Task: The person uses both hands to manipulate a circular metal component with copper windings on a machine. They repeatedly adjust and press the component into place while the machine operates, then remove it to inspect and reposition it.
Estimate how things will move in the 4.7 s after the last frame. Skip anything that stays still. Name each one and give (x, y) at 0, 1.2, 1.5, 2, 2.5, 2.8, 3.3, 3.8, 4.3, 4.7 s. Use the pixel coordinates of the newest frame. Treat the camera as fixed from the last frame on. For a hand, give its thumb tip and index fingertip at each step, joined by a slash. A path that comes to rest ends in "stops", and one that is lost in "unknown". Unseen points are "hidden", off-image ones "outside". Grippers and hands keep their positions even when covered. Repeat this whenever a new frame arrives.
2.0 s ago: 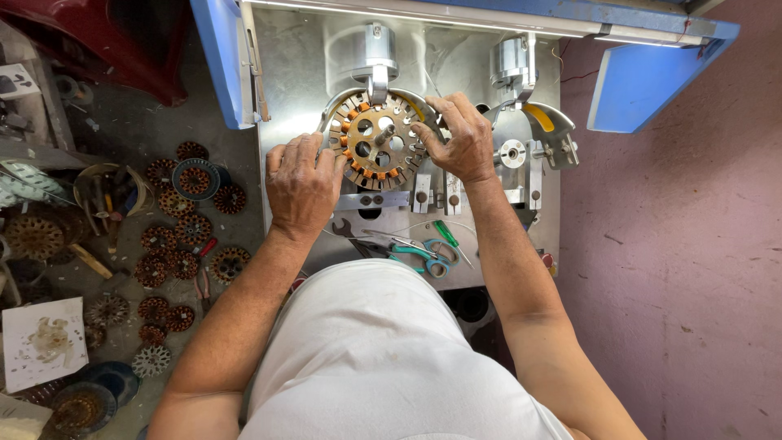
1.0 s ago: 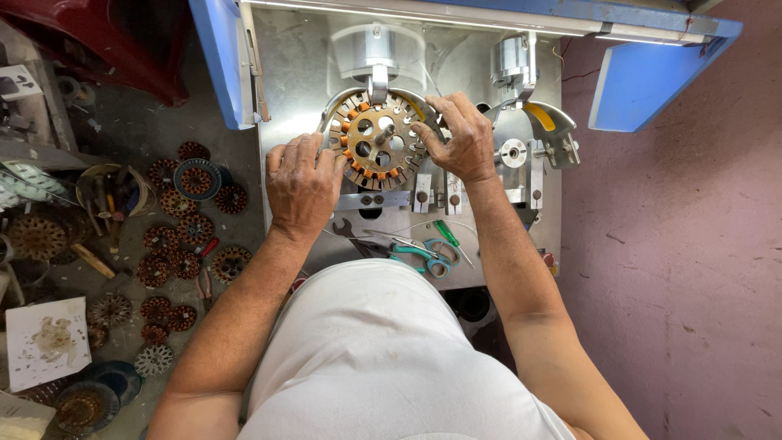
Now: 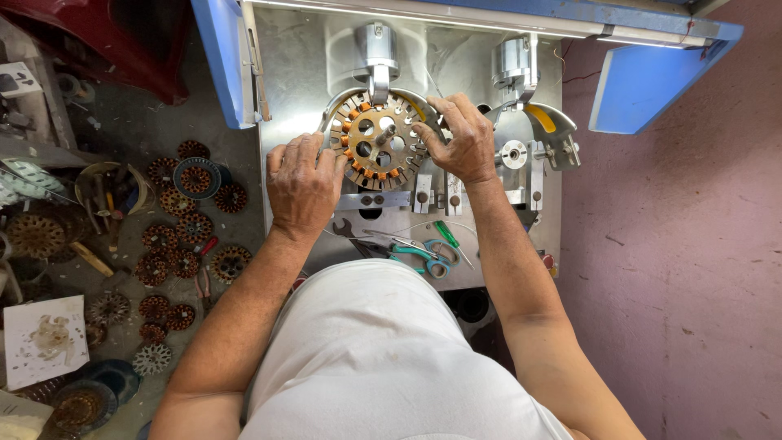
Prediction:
left hand: (347, 161)/(329, 160) (346, 163)/(329, 159) (346, 163)/(329, 161) (346, 162)/(329, 158) (347, 160)/(330, 156) (348, 160)/(333, 154) (348, 158)/(336, 153) (345, 150)/(337, 150) (340, 144)/(332, 145) (342, 143)/(334, 144)
right hand: (411, 126)/(428, 103) (411, 126)/(427, 103) (411, 125)/(427, 102) (411, 126)/(427, 103) (413, 126)/(429, 101) (417, 122)/(432, 100) (416, 124)/(433, 105) (424, 118)/(435, 109) stops

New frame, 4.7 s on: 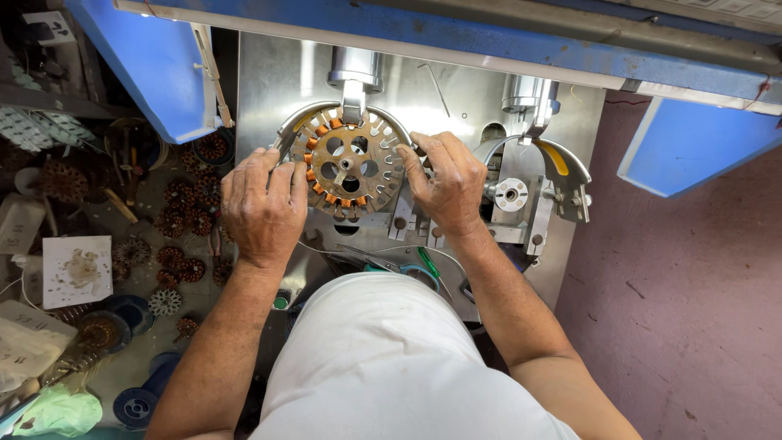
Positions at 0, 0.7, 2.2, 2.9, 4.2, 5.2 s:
left hand: (301, 165)/(290, 167) (297, 180)/(287, 180) (294, 185)/(280, 186) (295, 187)/(279, 187) (318, 245)/(269, 191) (372, 227)/(295, 154)
right hand: (399, 148)/(412, 139) (403, 150)/(411, 149) (398, 150)/(408, 143) (395, 150)/(408, 142) (411, 97)/(427, 75) (366, 52)/(376, 62)

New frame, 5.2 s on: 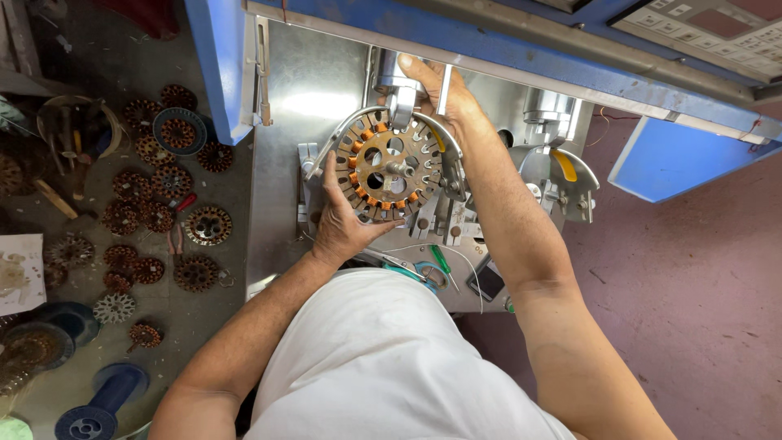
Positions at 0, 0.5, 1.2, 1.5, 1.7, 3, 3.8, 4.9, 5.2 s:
left hand: (401, 228)/(333, 157) (366, 177)/(361, 161) (337, 152)/(356, 150) (334, 152)/(354, 151) (334, 153)/(355, 152) (335, 149)/(354, 146) (304, 283)/(285, 274) (284, 182)/(276, 181) (281, 184)/(274, 181)
right hand: (406, 59)/(400, 63) (443, 67)/(428, 77) (448, 73)/(441, 78) (446, 71)/(451, 74) (411, 116)/(415, 109) (409, 130)/(416, 102) (444, 192)/(477, 158) (439, 202)/(470, 156) (441, 183)/(466, 153)

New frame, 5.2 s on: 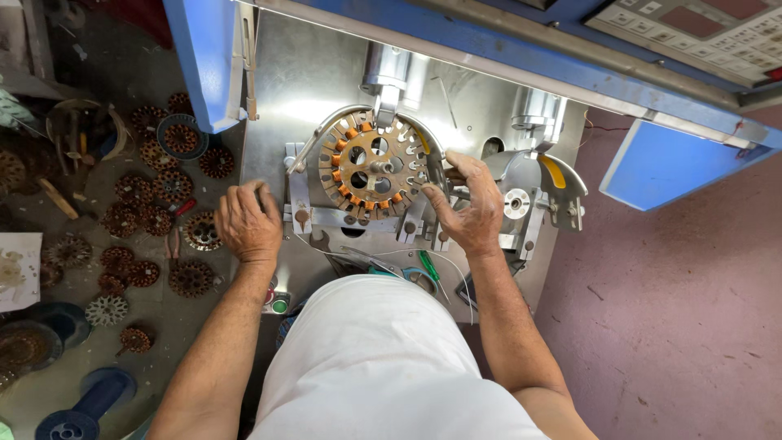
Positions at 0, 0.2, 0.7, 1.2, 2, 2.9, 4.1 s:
right hand: (421, 186)/(446, 156) (418, 177)/(443, 154) (415, 179)/(440, 153) (415, 181)/(441, 155) (415, 186)/(446, 157) (408, 187)/(443, 157) (401, 187)/(441, 153)

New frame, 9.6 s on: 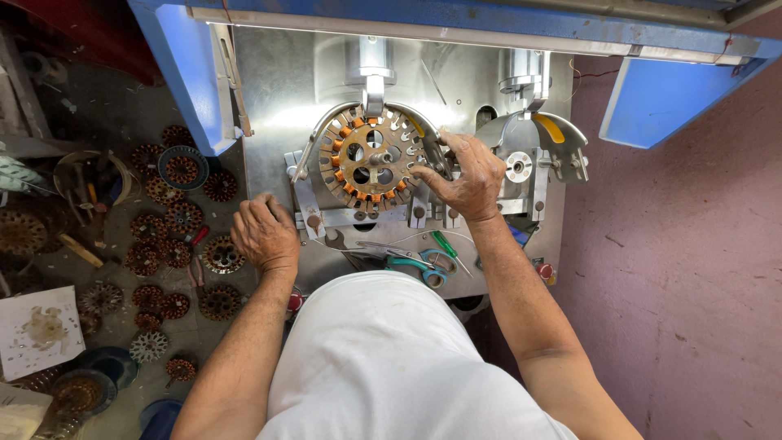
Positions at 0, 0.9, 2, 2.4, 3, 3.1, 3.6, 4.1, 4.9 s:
left hand: (274, 201)/(267, 197) (275, 201)/(266, 198) (278, 198)/(270, 193) (279, 195)/(271, 192) (280, 191)/(271, 189) (280, 193)/(271, 190) (306, 206)/(297, 199) (334, 196)/(325, 185) (322, 188)/(317, 182)
right hand: (408, 172)/(439, 135) (409, 171)/(440, 135) (411, 171)/(443, 135) (417, 172)/(447, 137) (421, 172)/(453, 130) (422, 174)/(457, 128) (419, 171)/(456, 118) (441, 146)/(449, 118) (434, 154)/(442, 115)

